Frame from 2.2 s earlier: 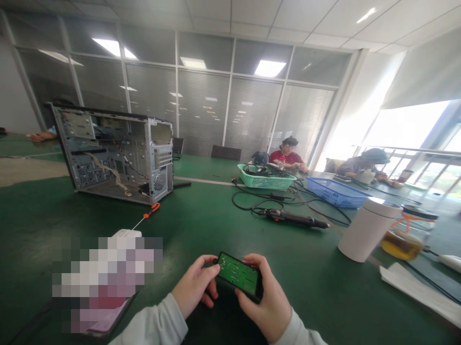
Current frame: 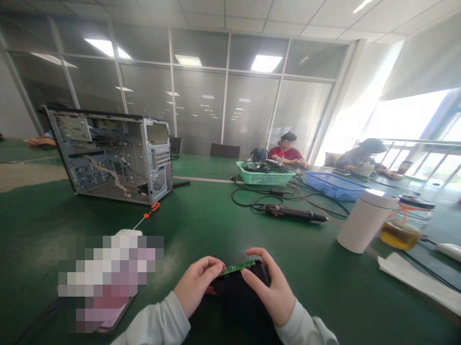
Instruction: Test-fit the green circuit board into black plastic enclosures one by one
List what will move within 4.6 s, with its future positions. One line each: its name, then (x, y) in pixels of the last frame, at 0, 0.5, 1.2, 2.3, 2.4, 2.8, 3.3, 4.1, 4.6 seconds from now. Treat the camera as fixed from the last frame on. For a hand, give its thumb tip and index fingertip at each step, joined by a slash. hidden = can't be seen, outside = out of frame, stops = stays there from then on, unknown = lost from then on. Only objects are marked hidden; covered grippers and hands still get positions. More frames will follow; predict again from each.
green circuit board: (237, 268) (233, 267) (234, 266) (230, 270) (230, 270) (229, 271) (224, 270) (218, 258) (216, 259)
left hand: (226, 264)/(225, 270) (223, 259)/(220, 267) (223, 257)/(220, 265) (226, 264)/(229, 266) (225, 263)/(229, 265) (226, 265)/(229, 266) (219, 253)/(221, 269) (208, 247)/(216, 263) (206, 247)/(215, 265)
right hand: (245, 271)/(248, 256) (243, 274)/(246, 260) (242, 270)/(250, 265) (242, 274)/(245, 264) (242, 274)/(246, 263) (242, 273)/(245, 264) (243, 274)/(244, 261) (249, 261)/(246, 256) (250, 260)/(247, 256)

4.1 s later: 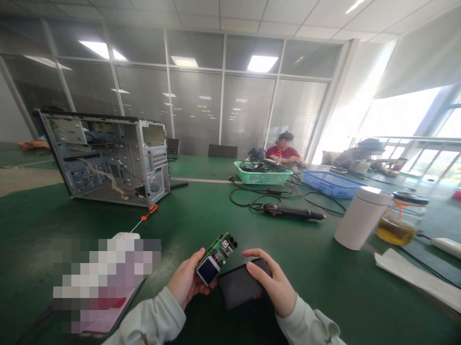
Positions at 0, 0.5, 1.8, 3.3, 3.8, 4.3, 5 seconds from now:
green circuit board: (216, 260) (215, 260) (210, 252) (211, 253) (217, 262) (228, 266) (235, 290)
black plastic enclosure: (244, 284) (245, 282) (246, 274) hidden (444, 321) stops
left hand: (206, 249)/(214, 264) (204, 248)/(213, 266) (198, 248)/(210, 264) (203, 250)/(215, 267) (209, 252)/(220, 259) (219, 256)/(222, 260) (230, 281)/(230, 270)

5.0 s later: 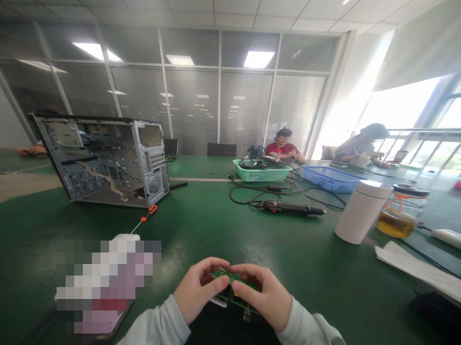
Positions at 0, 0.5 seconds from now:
right hand: (231, 283)/(230, 270) (231, 291)/(230, 282)

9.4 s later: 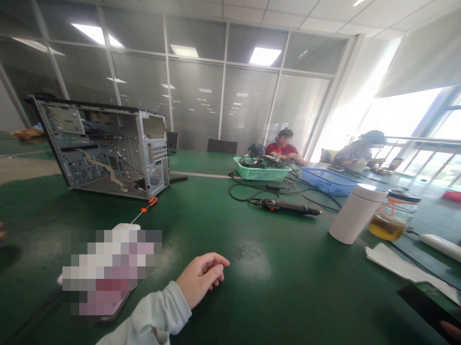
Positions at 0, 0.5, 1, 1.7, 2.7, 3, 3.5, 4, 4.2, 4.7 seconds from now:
green circuit board: (328, 291) (270, 284) (234, 265) (232, 261) (242, 265) (234, 270) (229, 277) (211, 250) (210, 250) (207, 245)
black plastic enclosure: (326, 299) (266, 291) (235, 269) (234, 264) (246, 279) (245, 287) (242, 295) (246, 288) (245, 286) (243, 255)

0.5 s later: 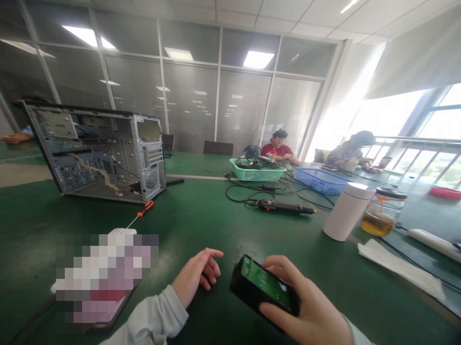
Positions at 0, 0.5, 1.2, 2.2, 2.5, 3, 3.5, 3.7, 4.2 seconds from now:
green circuit board: (266, 283) (232, 266) (229, 263) (239, 265) (232, 271) (227, 278) (208, 252) (208, 252) (204, 247)
black plastic enclosure: (263, 290) (233, 270) (231, 265) (244, 279) (242, 287) (239, 295) (243, 288) (242, 286) (240, 256)
left hand: (212, 247)/(222, 257) (215, 255)/(219, 251) (208, 267)/(213, 238) (227, 271)/(224, 274) (223, 263)/(220, 269) (219, 272)/(231, 277) (205, 248)/(219, 257) (204, 248)/(220, 254) (199, 247)/(214, 255)
right hand: (266, 301)/(263, 270) (237, 283)/(237, 252) (243, 275)/(241, 264) (249, 267)/(252, 258) (247, 272)/(246, 260) (243, 279)/(238, 259) (248, 264)/(243, 249) (247, 259)/(241, 251) (251, 271)/(256, 249)

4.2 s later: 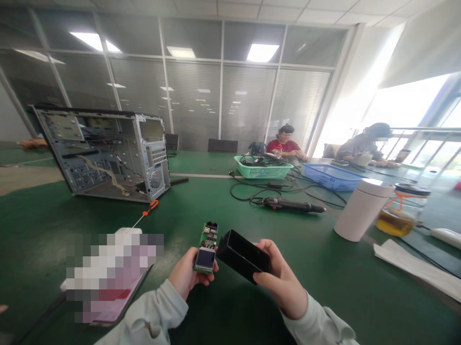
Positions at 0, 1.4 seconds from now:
right hand: (256, 274)/(261, 250) (257, 258)/(247, 246)

